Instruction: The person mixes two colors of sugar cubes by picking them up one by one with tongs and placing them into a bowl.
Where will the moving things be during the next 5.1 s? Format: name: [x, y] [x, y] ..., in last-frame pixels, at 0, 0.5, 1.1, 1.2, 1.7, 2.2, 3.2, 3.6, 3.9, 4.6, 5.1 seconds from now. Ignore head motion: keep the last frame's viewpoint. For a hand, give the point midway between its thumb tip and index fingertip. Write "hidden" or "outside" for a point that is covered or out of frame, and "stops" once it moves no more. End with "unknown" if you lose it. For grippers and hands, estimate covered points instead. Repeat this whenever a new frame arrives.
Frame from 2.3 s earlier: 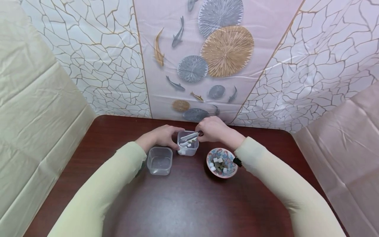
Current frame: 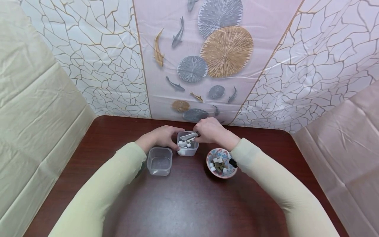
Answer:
white-tipped metal tongs: [189, 137] [189, 139] [198, 137] [201, 137] [219, 145] [234, 156] [221, 147] [206, 137] [197, 136] [190, 138] [190, 136]
white sugar cube: hidden [182, 144] [186, 141] [189, 140] [206, 147] [220, 159] [221, 173] stops
right hand: [202, 138] [200, 139] [210, 138] [212, 138] [231, 145] [246, 155] [233, 147] [217, 138] [209, 137] [202, 137] [201, 136]

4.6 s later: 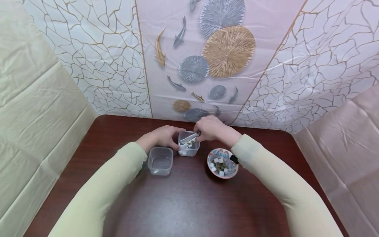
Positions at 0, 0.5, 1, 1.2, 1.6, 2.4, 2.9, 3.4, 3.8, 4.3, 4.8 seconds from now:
white-tipped metal tongs: [191, 138] [191, 136] [190, 138] [191, 137] [191, 137] [196, 136] [213, 138] [230, 150] [235, 157] [233, 156] [214, 140]
white sugar cube: hidden hidden hidden hidden [182, 145] [186, 141] [198, 142] [215, 153] [221, 162] [220, 168] [220, 168]
right hand: [203, 137] [202, 136] [202, 138] [201, 137] [201, 138] [209, 137] [225, 140] [242, 150] [248, 158] [245, 156] [225, 140]

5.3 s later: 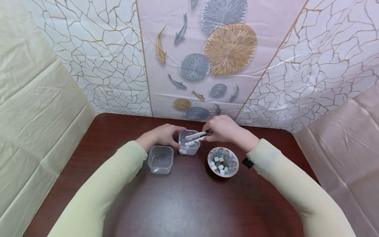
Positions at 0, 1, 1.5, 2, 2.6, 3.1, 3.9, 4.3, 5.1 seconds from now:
white-tipped metal tongs: [198, 136] [190, 138] [190, 137] [190, 136] [203, 135] [223, 141] [241, 156] [235, 153] [205, 137]
white sugar cube: hidden hidden [184, 146] [183, 143] [192, 139] [208, 145] [228, 161] [230, 166] [230, 166]
right hand: [210, 137] [203, 137] [202, 137] [201, 136] [215, 136] [234, 142] [254, 157] [250, 154] [218, 137]

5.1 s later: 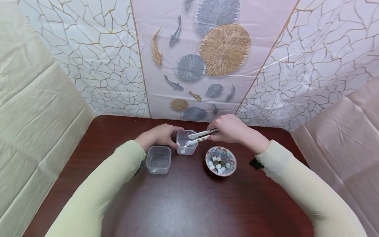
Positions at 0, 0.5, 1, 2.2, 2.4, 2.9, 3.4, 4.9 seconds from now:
white-tipped metal tongs: [202, 136] [193, 138] [189, 140] [188, 140] [187, 138] [187, 138] [188, 138] [190, 139]
right hand: [215, 136] [205, 137] [202, 138] [201, 138] [200, 137] [198, 137] [199, 137] [200, 139]

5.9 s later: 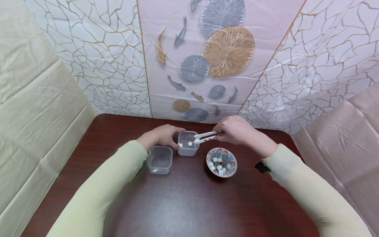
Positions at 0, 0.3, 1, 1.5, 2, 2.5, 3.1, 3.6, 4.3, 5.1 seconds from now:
white-tipped metal tongs: [208, 136] [219, 140] [234, 149] [224, 144] [202, 137] [191, 137] [188, 138] [190, 137] [208, 137] [233, 149]
white sugar cube: [197, 141] [208, 145] [223, 155] [224, 157] hidden hidden hidden hidden hidden hidden
white sugar cube: [181, 145] [181, 145] [181, 145] [181, 145] [181, 145] [181, 145] [181, 144] [181, 142] [196, 141] [219, 154]
right hand: [222, 137] [234, 141] [248, 151] [238, 145] [215, 137] [204, 137] [199, 138] [201, 137] [222, 138] [245, 151]

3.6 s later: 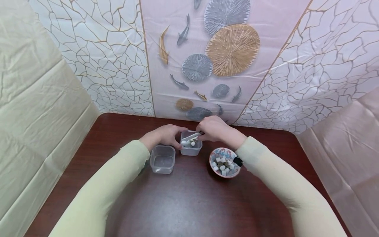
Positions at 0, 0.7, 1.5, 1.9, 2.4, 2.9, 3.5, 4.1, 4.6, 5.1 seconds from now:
white-tipped metal tongs: [192, 137] [211, 137] [236, 150] [237, 155] [229, 145] [207, 138] [199, 137] [197, 138] [191, 140] [196, 139]
white sugar cube: [184, 142] [199, 141] [222, 154] [224, 160] stops
right hand: [204, 137] [225, 139] [248, 151] [250, 156] [242, 147] [220, 138] [212, 137] [207, 137] [203, 139] [207, 139]

